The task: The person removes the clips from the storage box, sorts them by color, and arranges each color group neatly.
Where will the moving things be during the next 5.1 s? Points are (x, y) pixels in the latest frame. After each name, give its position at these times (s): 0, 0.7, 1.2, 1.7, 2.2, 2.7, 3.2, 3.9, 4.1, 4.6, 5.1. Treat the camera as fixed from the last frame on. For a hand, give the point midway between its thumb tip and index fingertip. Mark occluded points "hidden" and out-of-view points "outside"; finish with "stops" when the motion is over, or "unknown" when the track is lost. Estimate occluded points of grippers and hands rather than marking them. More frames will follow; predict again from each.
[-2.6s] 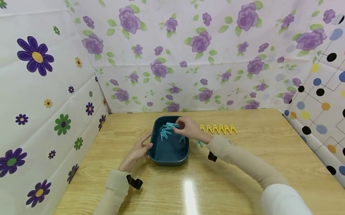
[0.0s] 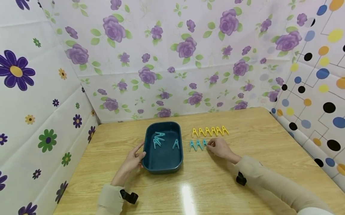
teal clothes clip: (176, 144) (176, 144) (176, 144) (176, 144) (176, 144) (170, 146) (164, 148) (166, 142) (174, 138) (188, 140) (199, 143)
right hand: (204, 145) (207, 142) (192, 142) (171, 138) (162, 141) (161, 146) (166, 147) (165, 141) (171, 138) (184, 140) (195, 142)

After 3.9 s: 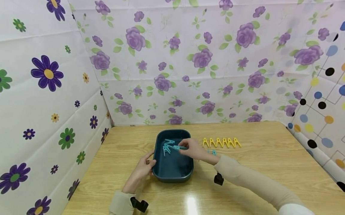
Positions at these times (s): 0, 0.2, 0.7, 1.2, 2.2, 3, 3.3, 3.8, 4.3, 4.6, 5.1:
teal clothes clip: (177, 148) (185, 145) (199, 148) (210, 153) (225, 152) (222, 154) stops
right hand: (176, 148) (182, 145) (195, 148) (206, 151) (221, 153) (221, 151) (221, 151) (221, 157) (221, 156) (222, 152) (214, 151)

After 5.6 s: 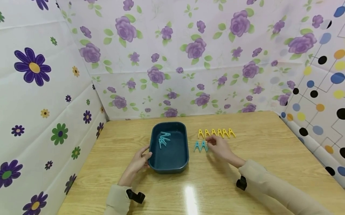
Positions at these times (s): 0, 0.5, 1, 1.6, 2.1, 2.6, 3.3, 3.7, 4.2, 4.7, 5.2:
right hand: (204, 141) (197, 140) (188, 137) (175, 136) (164, 126) (163, 132) (164, 138) (164, 139) stops

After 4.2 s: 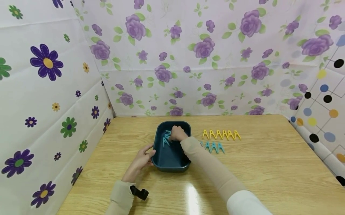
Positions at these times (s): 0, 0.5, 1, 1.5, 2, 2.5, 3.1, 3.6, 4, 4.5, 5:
teal clothes clip: (168, 136) (167, 138) (167, 140) (169, 133) (172, 132) (184, 134) (203, 138) (221, 142) (229, 145) stops
right hand: (169, 139) (168, 139) (170, 140) (172, 136) (173, 136) (184, 137) (203, 141) (218, 145) (226, 148) stops

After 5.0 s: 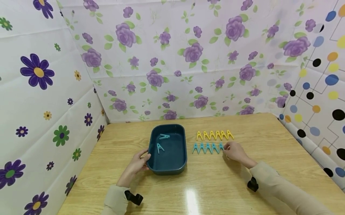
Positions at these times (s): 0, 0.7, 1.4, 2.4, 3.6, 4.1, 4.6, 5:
teal clothes clip: (160, 148) (160, 148) (160, 148) (160, 148) (160, 148) (162, 145) (164, 142) (164, 134)
right hand: (220, 149) (216, 144) (201, 138) (176, 136) (156, 143) (156, 147) (164, 141) (166, 137)

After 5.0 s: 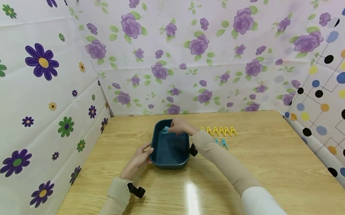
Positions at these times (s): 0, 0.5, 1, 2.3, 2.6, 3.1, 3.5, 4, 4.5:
teal clothes clip: (168, 129) (180, 122) (207, 130) (231, 143) stops
right hand: (169, 132) (179, 123) (205, 131) (230, 145) (231, 144) (231, 145) (232, 142) (229, 139) (213, 136)

